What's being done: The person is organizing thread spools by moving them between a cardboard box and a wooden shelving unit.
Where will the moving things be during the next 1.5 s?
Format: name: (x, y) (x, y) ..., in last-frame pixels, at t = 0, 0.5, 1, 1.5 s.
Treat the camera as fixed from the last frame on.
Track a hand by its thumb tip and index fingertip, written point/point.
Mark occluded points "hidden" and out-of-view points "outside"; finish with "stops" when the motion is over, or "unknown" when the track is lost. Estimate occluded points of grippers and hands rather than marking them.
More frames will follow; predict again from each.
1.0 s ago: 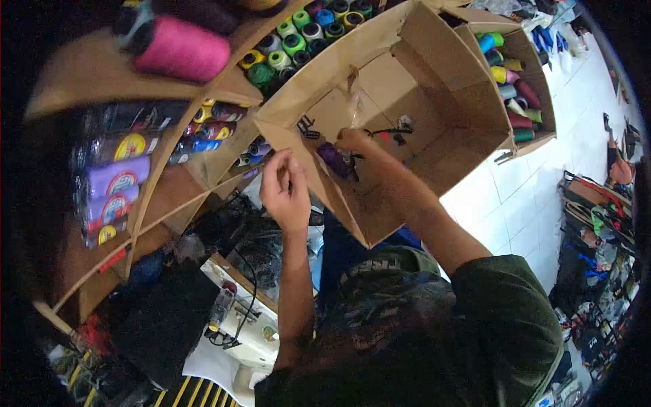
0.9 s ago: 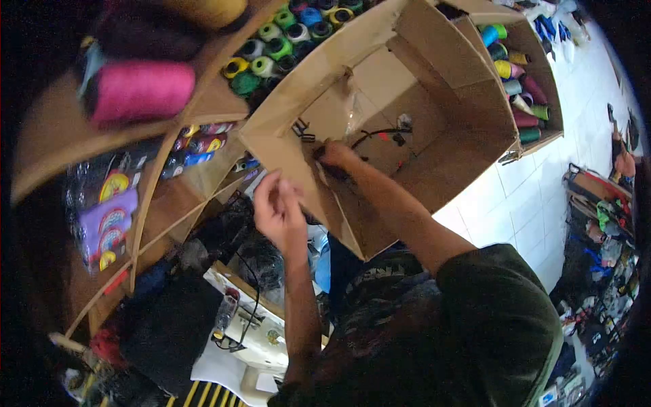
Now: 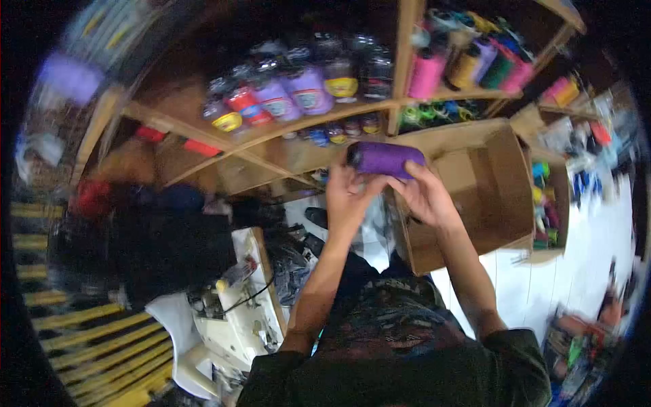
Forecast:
purple thread spool: (386, 160) (147, 180) (172, 142) (176, 146)
left hand: (383, 176)/(362, 148) (158, 179)/(141, 176) (185, 144)/(171, 134) (156, 180)/(153, 174)
right hand: (410, 161)/(396, 150) (246, 204)/(244, 196) (294, 201)/(296, 194) (332, 201)/(330, 195)

